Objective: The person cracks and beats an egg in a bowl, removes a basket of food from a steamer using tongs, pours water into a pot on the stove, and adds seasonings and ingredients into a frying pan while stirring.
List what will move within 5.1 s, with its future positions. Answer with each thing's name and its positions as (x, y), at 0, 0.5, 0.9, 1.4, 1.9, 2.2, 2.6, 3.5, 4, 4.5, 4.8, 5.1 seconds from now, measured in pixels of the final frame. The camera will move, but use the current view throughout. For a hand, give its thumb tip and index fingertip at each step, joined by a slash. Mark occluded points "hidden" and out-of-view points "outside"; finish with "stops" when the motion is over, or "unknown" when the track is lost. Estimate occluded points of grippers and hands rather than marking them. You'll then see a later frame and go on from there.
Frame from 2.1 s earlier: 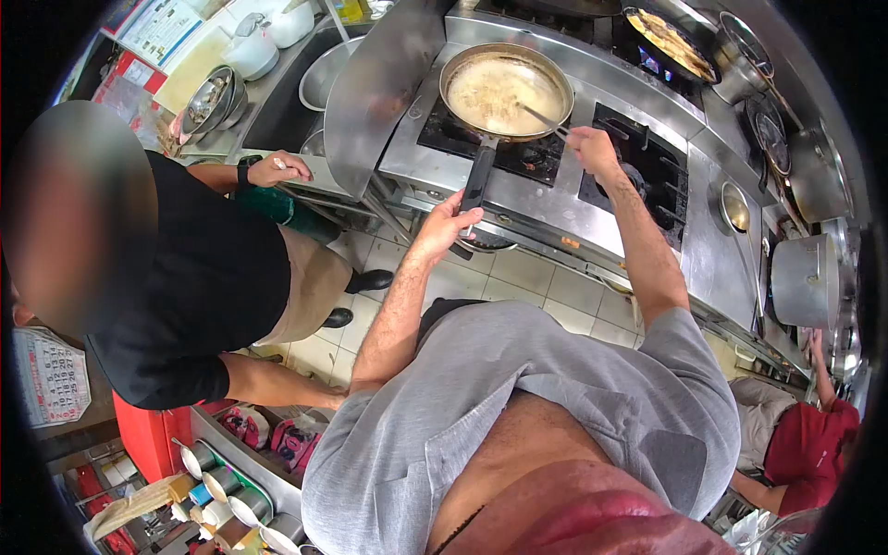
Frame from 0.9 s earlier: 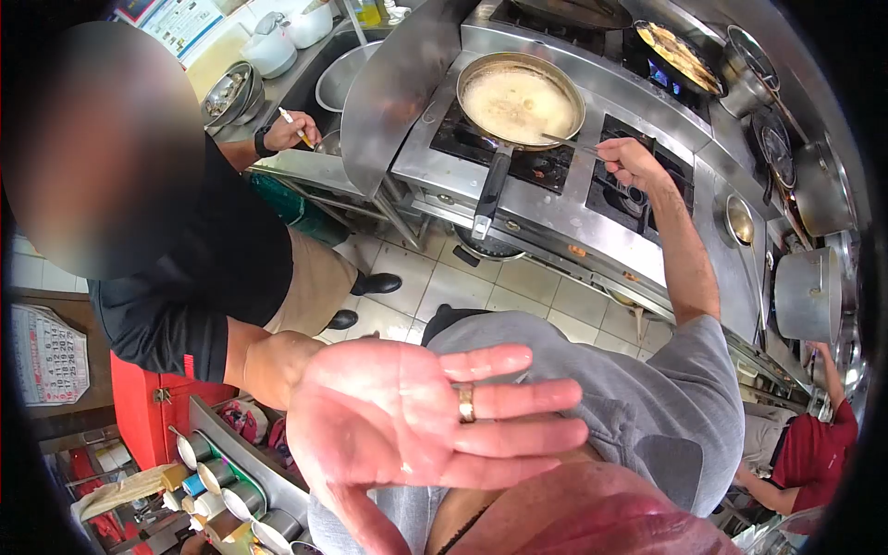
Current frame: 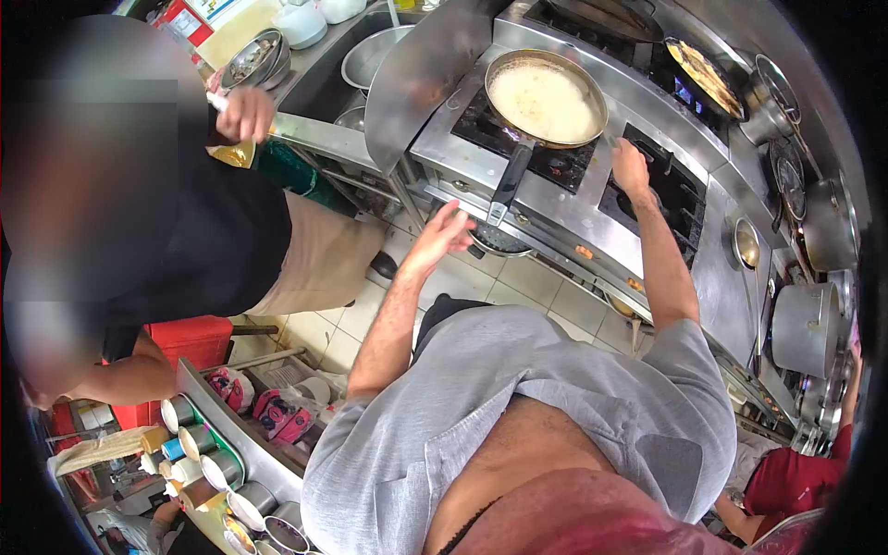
long metal spoon: (605, 136) (560, 140) (564, 119) (608, 141) (560, 141) (560, 125) (603, 131) (583, 117) (588, 130) (565, 142) (567, 129) (593, 115)
left hand: (463, 215)/(456, 206) (519, 201)/(514, 198) (501, 194)/(496, 193) (508, 195)/(503, 192) (492, 186)/(486, 186) (479, 182)/(475, 177) (429, 192)/(426, 184) unknown
right hand: (620, 152)/(620, 140) (600, 164)/(594, 158) (616, 174)/(612, 154) (634, 155)/(630, 147) (597, 162)/(594, 158) (593, 175)/(597, 157) (615, 154)/(617, 137) (626, 170)/(623, 152) (615, 149)/(612, 140) (601, 168)/(597, 160) (611, 179)/(609, 162) (623, 169)/(617, 145)

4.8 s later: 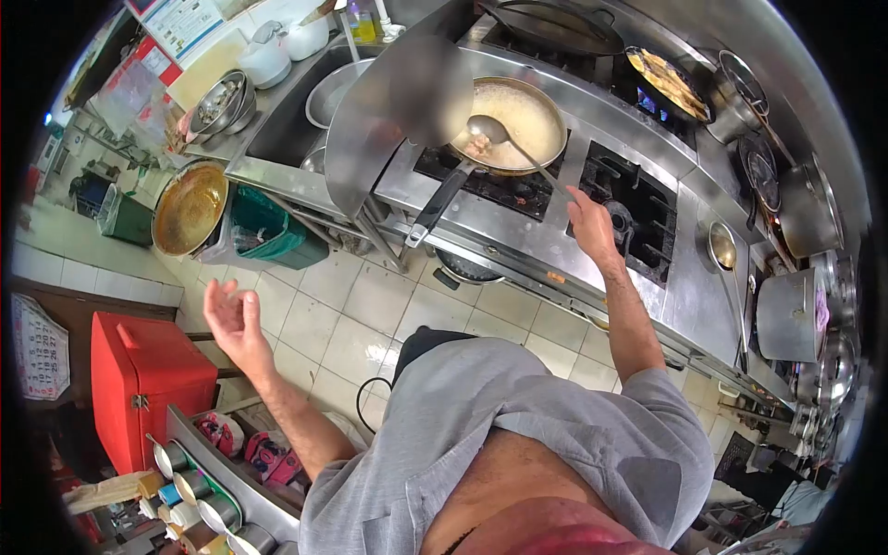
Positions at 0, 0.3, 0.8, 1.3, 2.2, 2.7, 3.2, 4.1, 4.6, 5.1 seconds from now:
long metal spoon: (527, 158) (553, 140) (537, 151) hidden hidden hidden (527, 150) stops
steel bowl of white starch: hidden hidden outside outside outside outside outside (212, 241) (287, 118) (345, 65)
left hand: (245, 296)/(213, 281) (262, 338)/(237, 328) (276, 410)/(256, 403) (261, 497)/(242, 496) outside outside outside (180, 261)/(182, 252) (250, 121)/(258, 110) (346, 22)/(354, 23)
right hand: (573, 207)/(571, 189) (586, 194)/(579, 170) (570, 175)/(567, 162) (460, 169)/(460, 159) (245, 429)/(232, 417) (249, 474)/(239, 462) (252, 431)/(244, 424) (237, 201)/(251, 192) (276, 120)/(295, 104) (337, 67)/(357, 58)

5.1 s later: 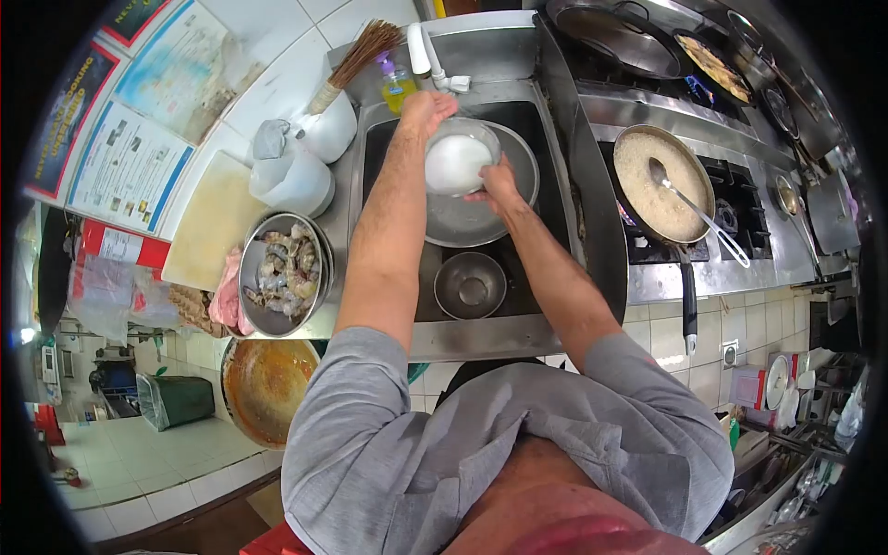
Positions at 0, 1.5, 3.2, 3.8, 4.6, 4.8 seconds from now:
steel bowl of white starch: (459, 158) (463, 144) (793, 272) hidden hidden hidden
left hand: (437, 96)/(441, 93) (429, 92)/(433, 87) (545, 385)/(543, 389) (610, 480)/(607, 479) outside outside
right hand: (481, 171)/(486, 148) (490, 160)/(503, 135) (779, 287)/(782, 293) (819, 249)/(813, 234) (632, 518)/(625, 506) (610, 534)/(603, 524)

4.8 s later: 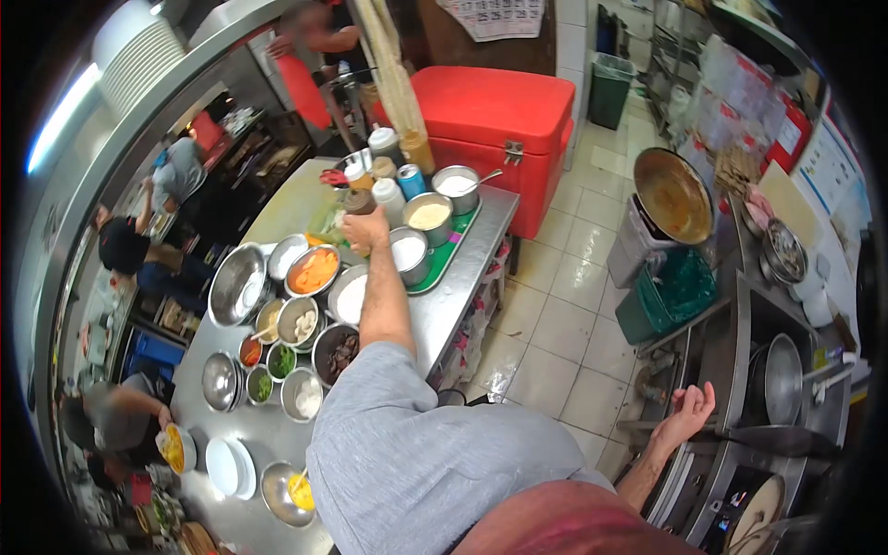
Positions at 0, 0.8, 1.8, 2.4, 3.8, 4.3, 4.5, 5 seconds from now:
long metal spoon: (735, 547) (735, 547) outside outside outside (732, 552) outside outside
squeeze bottle of dark sauce: (361, 218) (718, 334) (773, 486) (767, 486) (777, 488) stops
left hand: (381, 207)/(349, 217) (723, 313)/(720, 258) (762, 500)/(774, 479) (758, 500)/(775, 477) (765, 504)/(782, 479) (761, 506)/(779, 483) (760, 505)/(778, 486) (767, 504)/(785, 478)
right hand: (694, 389)/(707, 384) outside outside outside outside outside outside outside

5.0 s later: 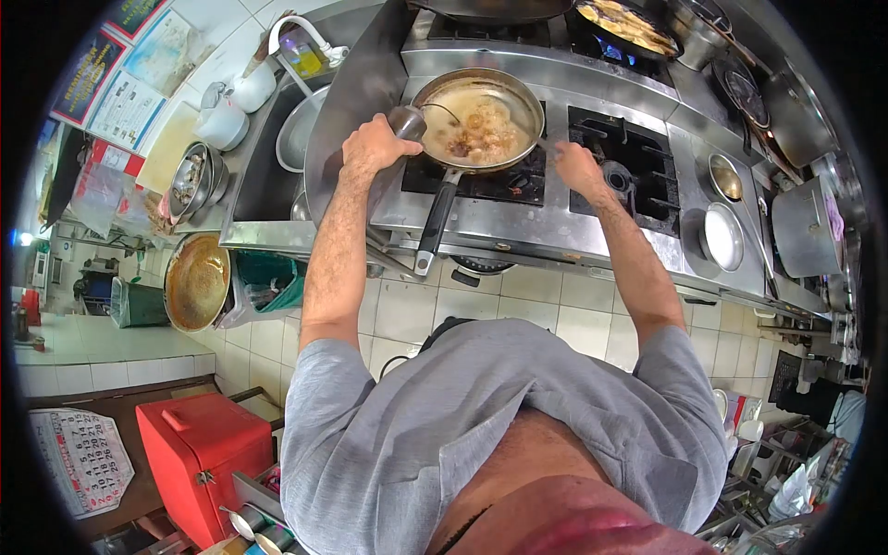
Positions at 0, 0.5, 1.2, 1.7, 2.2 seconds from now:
long metal spoon: (541, 139) (502, 153) (520, 124) (533, 121) (518, 146)
squeeze bottle of dark sauce: (384, 146) (392, 162) (393, 156) (376, 164) (357, 197)
left hand: (416, 154)/(382, 130) (422, 160)/(385, 135) (425, 163)/(394, 134) (413, 168)/(388, 138) (383, 173)/(327, 157)
right hand: (561, 158)/(558, 150) (558, 183)/(547, 164) (567, 161)/(555, 140) (576, 163)/(566, 144) (546, 161)/(541, 155)

